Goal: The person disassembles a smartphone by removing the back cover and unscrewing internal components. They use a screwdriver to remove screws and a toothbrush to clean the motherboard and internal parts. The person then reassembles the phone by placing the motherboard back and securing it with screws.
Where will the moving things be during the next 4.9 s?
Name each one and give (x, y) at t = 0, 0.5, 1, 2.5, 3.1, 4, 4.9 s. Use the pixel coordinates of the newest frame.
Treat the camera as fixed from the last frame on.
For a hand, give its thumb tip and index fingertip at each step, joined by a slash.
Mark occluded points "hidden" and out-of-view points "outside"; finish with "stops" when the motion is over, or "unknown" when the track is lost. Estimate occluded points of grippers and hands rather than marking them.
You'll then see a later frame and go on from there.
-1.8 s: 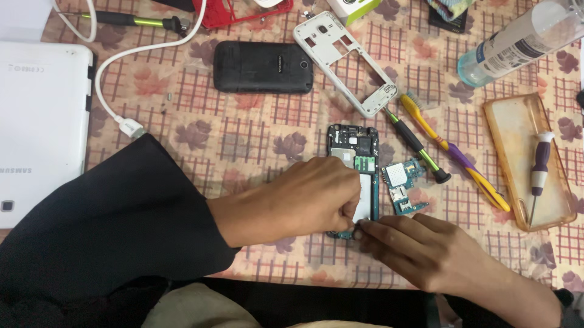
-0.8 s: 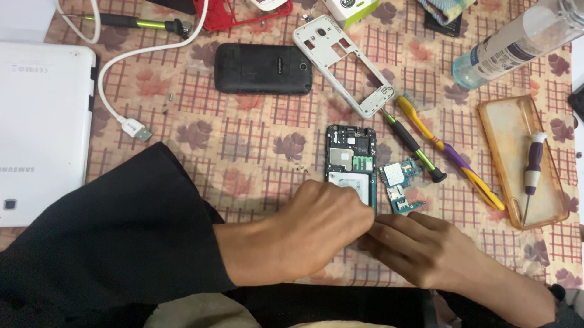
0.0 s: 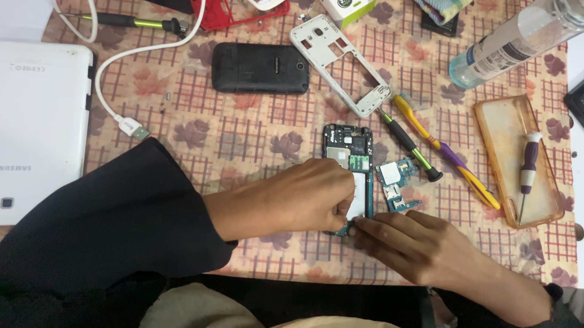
opened smartphone body: (349, 179) (350, 179) (348, 177) (355, 203) (351, 209) (355, 206) (353, 203)
blue phone motherboard: (396, 184) (396, 184) (396, 184) (395, 187) (400, 195) (349, 174) (347, 174)
left hand: (335, 221)/(339, 209) (335, 219)/(339, 211) (329, 265)/(324, 229) (327, 242)/(334, 231) (356, 286)/(360, 267) (363, 281)/(380, 258) (361, 290)/(382, 260)
right hand: (382, 250)/(360, 235) (385, 251)/(360, 235) (385, 252)/(365, 238) (410, 222)/(397, 171) (420, 223)/(397, 175) (373, 208)/(357, 180) (367, 194)/(347, 184)

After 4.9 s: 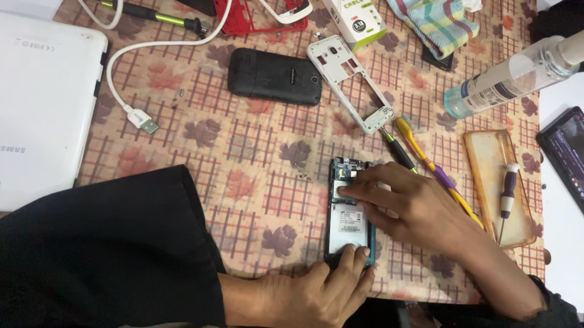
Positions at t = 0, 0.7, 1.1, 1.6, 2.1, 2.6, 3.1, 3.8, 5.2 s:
opened smartphone body: (351, 212) (354, 214) (354, 216) (353, 214) (355, 191) (355, 191) (355, 191) (352, 217) (359, 239)
white phone midframe: (350, 84) (350, 84) (352, 77) (386, 108) (357, 178) (354, 189) (356, 189) (353, 218) (358, 241)
left hand: (351, 301)/(373, 271) (348, 307)/(377, 275) (361, 307)/(363, 213) (354, 276)/(356, 209) (366, 307)/(366, 284) (366, 314)/(369, 287) (353, 173)/(343, 119) (343, 204)/(323, 158) (345, 202)/(342, 193)
right hand: (362, 205)/(345, 193) (367, 213)/(356, 200) (378, 165)/(362, 130) (395, 159)/(372, 134) (344, 240)/(329, 214) (347, 256)/(333, 231) (381, 180)/(368, 155) (364, 196)/(366, 158) (356, 301)/(348, 274)

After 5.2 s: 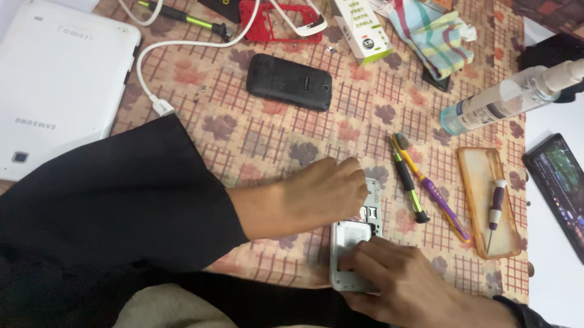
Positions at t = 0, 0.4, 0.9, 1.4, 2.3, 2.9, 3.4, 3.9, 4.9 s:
opened smartphone body: (356, 235) (394, 209) (423, 210) (416, 144) (430, 198) (417, 213) (384, 218) (364, 199) (359, 199)
white phone midframe: (356, 235) (394, 206) (423, 208) (425, 202) (430, 191) (417, 211) (384, 215) (364, 197) (359, 197)
green and black screwdriver: (406, 180) (406, 180) (406, 180) (406, 180) (406, 180) (406, 180) (406, 180) (406, 180) (422, 173)
left hand: (344, 199)/(342, 191) (353, 200)/(356, 182) (365, 215)/(351, 200) (381, 189)/(362, 198) (374, 230)/(353, 226) (361, 198)/(359, 186) (380, 228)/(375, 212) (309, 138)/(322, 136) (360, 183)/(360, 184)
right hand: (351, 295)/(345, 267) (438, 218)/(429, 216) (448, 203)/(454, 190) (395, 194)/(396, 180) (439, 200)/(443, 190) (477, 220)/(504, 215) (405, 285)/(406, 281) (367, 240)/(373, 243) (420, 182)/(415, 164)

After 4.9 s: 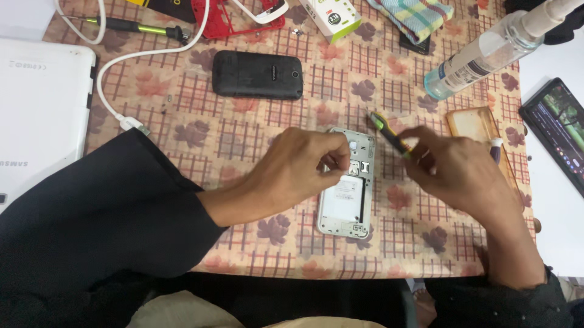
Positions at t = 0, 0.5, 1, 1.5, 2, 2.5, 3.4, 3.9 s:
green and black screwdriver: (401, 148) (430, 160) (448, 186) (440, 189) (435, 194) (422, 189) (454, 186) (455, 186)
left hand: (339, 167)/(339, 169) (350, 187)/(342, 178) (353, 192)/(348, 174) (355, 195)/(350, 179) (356, 197)/(350, 181) (354, 201)/(355, 180) (343, 189)/(352, 172) (349, 186)/(350, 155)
right hand: (407, 156)/(400, 138) (451, 152)/(475, 138) (479, 190)/(541, 185) (467, 195)/(529, 187) (461, 197)/(524, 190) (432, 218)/(450, 182) (378, 185)/(457, 167) (374, 189)/(438, 170)

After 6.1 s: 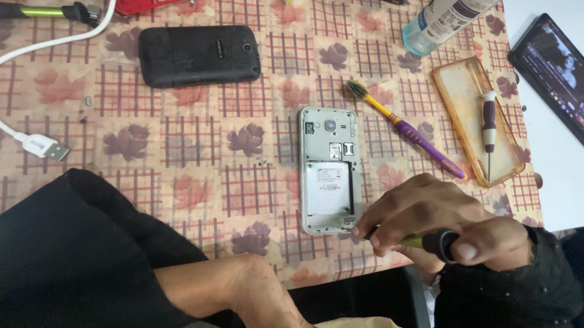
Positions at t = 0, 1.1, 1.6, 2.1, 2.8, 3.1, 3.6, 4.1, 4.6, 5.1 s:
green and black screwdriver: (409, 240) (415, 253) (400, 251) (400, 251) (396, 247) (399, 261) (400, 242) (394, 255) (463, 254) (446, 250)
right hand: (453, 240)/(383, 243) (430, 270)/(405, 257) (406, 280)/(418, 250) (424, 256)/(399, 251) (403, 262)/(420, 251) (411, 278)/(415, 277) (390, 271)/(423, 249) (398, 260)/(406, 255) (552, 280)/(437, 241) (536, 286)/(426, 233)

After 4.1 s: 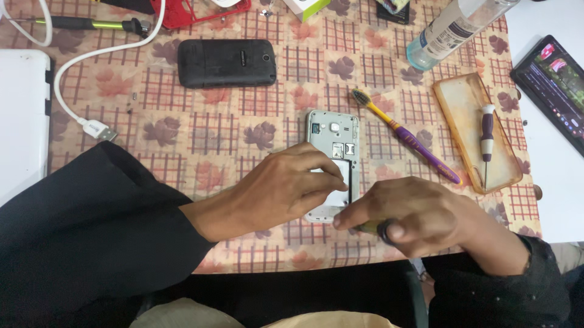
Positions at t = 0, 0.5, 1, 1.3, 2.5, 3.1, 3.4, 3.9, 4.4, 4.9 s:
green and black screwdriver: (367, 226) (429, 229) (420, 231) (428, 236) (393, 224) (386, 221) (386, 219) (390, 217) (390, 206) (382, 212)
left hand: (329, 193)/(340, 190) (336, 195)/(354, 168) (338, 198)/(355, 171) (339, 198)/(353, 172) (331, 169)/(335, 123) (323, 155)/(327, 117) (300, 134)/(304, 130) (237, 157)/(248, 157) (242, 155)/(253, 150) (249, 160)/(256, 157)
right hand: (374, 236)/(372, 221) (498, 246)/(410, 221) (492, 258)/(407, 219) (507, 264)/(415, 227) (380, 230)/(397, 211) (410, 227)/(404, 215) (398, 223)/(401, 211) (402, 233)/(409, 206) (378, 231)/(394, 190) (380, 230)/(394, 199)

